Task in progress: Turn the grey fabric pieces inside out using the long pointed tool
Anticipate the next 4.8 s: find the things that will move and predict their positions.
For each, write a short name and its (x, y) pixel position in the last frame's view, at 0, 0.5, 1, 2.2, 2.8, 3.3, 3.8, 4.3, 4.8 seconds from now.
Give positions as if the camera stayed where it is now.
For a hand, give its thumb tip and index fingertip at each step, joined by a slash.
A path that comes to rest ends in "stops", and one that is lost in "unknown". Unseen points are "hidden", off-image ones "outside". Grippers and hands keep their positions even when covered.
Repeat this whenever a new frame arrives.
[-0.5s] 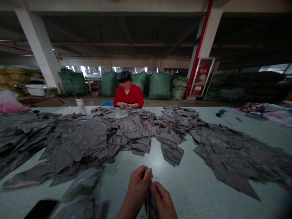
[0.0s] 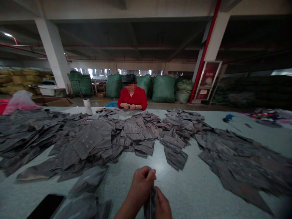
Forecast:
grey fabric piece with pale marks: (150, 203) (155, 193) (155, 185) (151, 189) (156, 180) (151, 181) (151, 195) (153, 195) (149, 195)
left hand: (154, 170)/(152, 182) (151, 167)/(152, 178) (151, 171)/(151, 182) (140, 193)/(139, 208) (147, 183)/(147, 189) (139, 192)/(137, 206) (138, 194)/(137, 189) (153, 179)/(154, 176) (147, 186)/(150, 183)
right hand: (153, 192)/(145, 198) (158, 186)/(154, 193) (158, 181)/(156, 187) (157, 174)/(157, 180) (164, 170)/(160, 170) (157, 167)/(155, 168) (161, 176)/(158, 185) (162, 173)/(158, 164) (151, 175)/(150, 189)

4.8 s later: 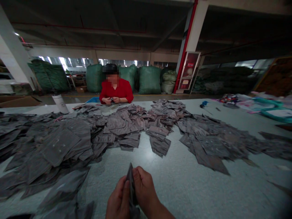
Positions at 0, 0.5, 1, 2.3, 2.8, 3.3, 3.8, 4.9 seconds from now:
grey fabric piece with pale marks: (132, 189) (131, 186) (133, 191) (132, 195) (133, 198) (135, 217) (129, 202) (126, 204)
left hand: (129, 181)/(133, 177) (132, 179)/(133, 173) (131, 170)/(134, 172) (131, 174)/(134, 173) (131, 175)/(134, 174) (136, 165)/(137, 175) (131, 165)/(134, 169) (115, 194)/(123, 194)
right hand: (134, 169)/(133, 182) (134, 172)/(131, 184) (134, 167)/(131, 180) (138, 172)/(132, 182) (137, 173)/(130, 183) (137, 169)/(130, 178) (135, 170)/(129, 182) (125, 181)/(128, 186)

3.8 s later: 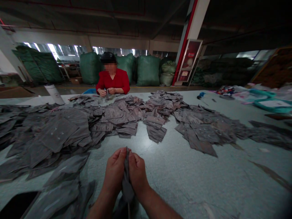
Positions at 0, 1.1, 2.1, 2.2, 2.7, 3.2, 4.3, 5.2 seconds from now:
grey fabric piece with pale marks: (127, 178) (124, 179) (129, 181) (129, 182) (132, 180) (131, 181) (124, 177) (125, 172)
left hand: (128, 148)/(132, 151) (114, 172)/(122, 172) (129, 151)/(131, 151) (131, 151)/(133, 154) (128, 152)/(133, 153) (127, 155)/(131, 159) (116, 171)/(118, 172) (129, 152)/(129, 149)
right hand: (132, 152)/(127, 162) (123, 161)/(125, 166) (129, 152)/(127, 162) (131, 152)/(128, 163) (130, 153)/(130, 165) (129, 153)/(130, 166) (131, 161)/(130, 176) (131, 163)/(130, 177)

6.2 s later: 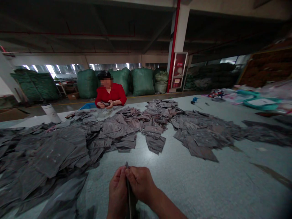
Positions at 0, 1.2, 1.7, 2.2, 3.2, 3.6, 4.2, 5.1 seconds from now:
grey fabric piece with pale marks: (129, 192) (126, 196) (130, 200) (127, 197) outside outside (57, 214) (124, 184)
left hand: (129, 170)/(130, 171) (129, 165)/(131, 164) (129, 169)/(132, 176) (129, 170)/(131, 174) (50, 205)/(46, 194) outside/(66, 218) outside/(68, 205) (118, 179)/(119, 173)
right hand: (127, 172)/(129, 184) (130, 168)/(132, 182) (130, 170)/(131, 185) (132, 172)/(130, 186) (148, 154)/(146, 154) (158, 146)/(158, 142) (140, 159)/(140, 152) (132, 181)/(133, 183)

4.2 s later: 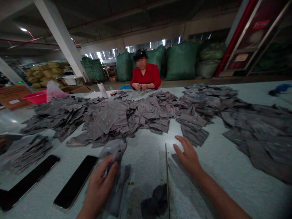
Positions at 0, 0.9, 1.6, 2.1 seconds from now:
grey fabric piece with pale marks: (112, 159) (159, 161) (156, 165) (164, 165)
left hand: (116, 165)/(117, 157) (154, 155)/(154, 150) (152, 150)/(149, 150) (156, 157)/(154, 150)
right hand: (176, 146)/(175, 138) (167, 162)/(168, 164) (167, 165)/(168, 168) (175, 150)/(172, 154)

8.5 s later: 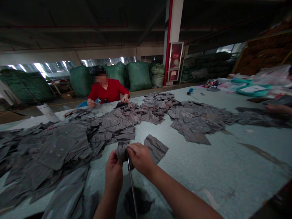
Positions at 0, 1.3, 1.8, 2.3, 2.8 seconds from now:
grey fabric piece: (123, 153) (124, 154) (125, 155) (128, 163) (128, 167)
right hand: (128, 148)/(125, 150) (131, 170)/(124, 165) (129, 166)/(124, 157) (131, 178)/(125, 172) (132, 181)/(125, 175)

